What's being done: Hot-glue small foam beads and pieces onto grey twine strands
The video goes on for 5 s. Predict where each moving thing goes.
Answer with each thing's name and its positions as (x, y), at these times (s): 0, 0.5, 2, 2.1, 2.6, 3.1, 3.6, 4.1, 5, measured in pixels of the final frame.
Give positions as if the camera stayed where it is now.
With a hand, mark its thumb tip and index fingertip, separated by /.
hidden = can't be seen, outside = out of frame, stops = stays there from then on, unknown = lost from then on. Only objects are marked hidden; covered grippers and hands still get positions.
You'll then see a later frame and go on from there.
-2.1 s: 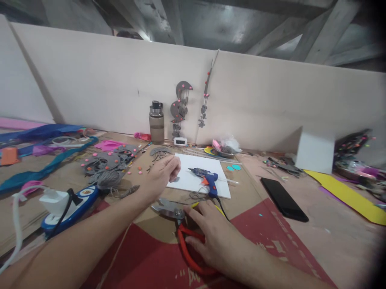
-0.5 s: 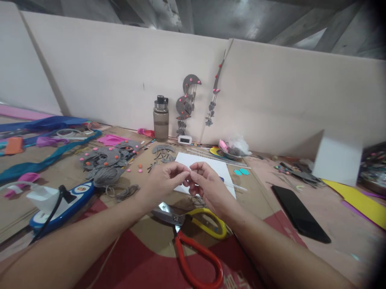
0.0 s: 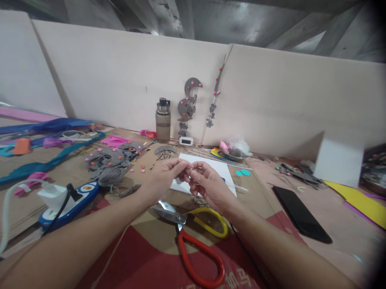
left hand: (189, 165)/(192, 170) (194, 176)/(192, 177) (189, 183)/(197, 182) (189, 183)/(197, 182) (191, 187)/(197, 186) (188, 184)/(198, 188) (192, 169)/(193, 174) (194, 178)/(189, 178) (189, 166)/(190, 176)
right hand: (192, 171)/(193, 168) (191, 172)/(192, 170) (193, 183)/(187, 178) (193, 183)/(187, 179) (196, 187)/(188, 179) (192, 188)/(185, 179) (194, 170)/(190, 166) (195, 176)/(191, 161) (197, 171)/(191, 165)

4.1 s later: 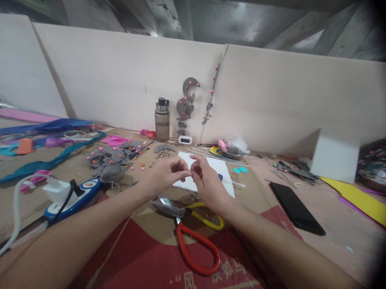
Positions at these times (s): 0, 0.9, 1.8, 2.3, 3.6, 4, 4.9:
small grey foam star: hidden hidden hidden hidden hidden (178, 164) (187, 166)
left hand: (192, 173)/(187, 173) (187, 161)/(188, 171) (191, 172)/(186, 177) (190, 169)/(194, 176) (179, 176)/(179, 175) (179, 164)/(180, 165) (188, 170)/(189, 160)
right hand: (192, 171)/(189, 158) (194, 166)/(188, 161) (190, 172)/(189, 158) (189, 171)/(190, 168) (166, 218)/(161, 219) (165, 218)/(161, 218) (191, 177)/(196, 166)

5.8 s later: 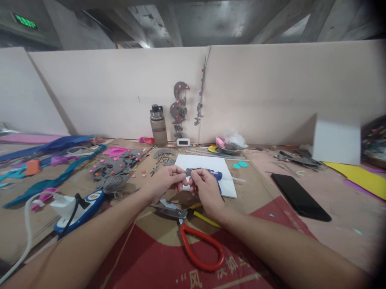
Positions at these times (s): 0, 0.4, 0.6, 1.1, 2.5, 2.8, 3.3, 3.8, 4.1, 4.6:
left hand: (188, 175)/(185, 177) (186, 171)/(183, 179) (185, 170)/(183, 178) (185, 171)/(184, 178) (183, 177)/(186, 176) (186, 173)/(185, 178) (186, 172)/(185, 173) (186, 176)/(185, 172) (185, 174)/(183, 172) (187, 176)/(184, 169)
right hand: (193, 171)/(193, 177) (191, 174)/(193, 167) (190, 176)/(190, 166) (186, 178)/(185, 170) (190, 175)/(190, 179) (190, 174)/(191, 180) (191, 174)/(191, 174) (190, 174)/(192, 170) (190, 175)/(190, 171) (187, 177)/(187, 169)

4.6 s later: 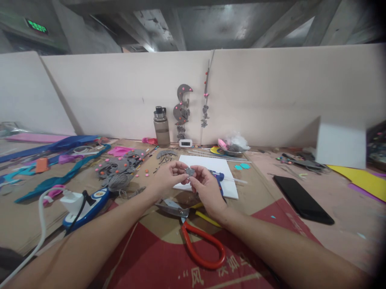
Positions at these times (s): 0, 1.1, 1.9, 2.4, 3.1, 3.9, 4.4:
small grey foam star: (190, 172) (162, 152) (155, 157) (185, 178) (190, 174) hidden hidden
left hand: (190, 176)/(187, 169) (162, 152)/(160, 155) (159, 154)/(157, 157) (183, 178)/(183, 177) (188, 179)/(186, 179) (157, 158)/(156, 157) (158, 159)/(158, 158)
right hand: (190, 177)/(190, 170) (184, 185)/(182, 179) (182, 187)/(179, 185) (185, 180)/(182, 187) (189, 176)/(192, 184) (182, 187)/(182, 194) (164, 196)/(163, 198)

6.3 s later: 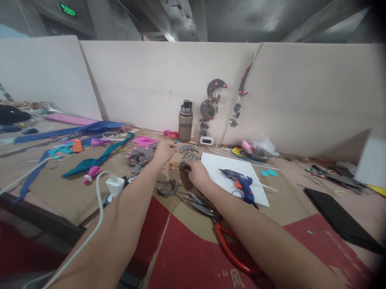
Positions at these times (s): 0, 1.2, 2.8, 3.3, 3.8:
right hand: (187, 171)/(183, 169) (185, 167)/(186, 158) (180, 169)/(178, 174) (194, 163)/(188, 162) (193, 166)/(186, 166)

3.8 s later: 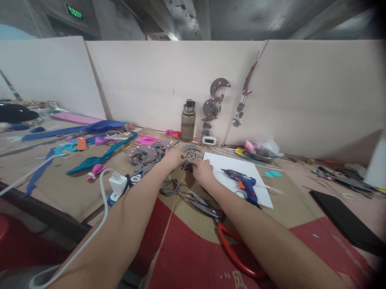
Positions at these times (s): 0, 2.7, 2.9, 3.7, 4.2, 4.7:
right hand: (195, 166)/(188, 165) (197, 164)/(190, 161) (199, 162)/(192, 160) (193, 168)/(187, 169) (192, 167)/(186, 168) (197, 158)/(191, 157)

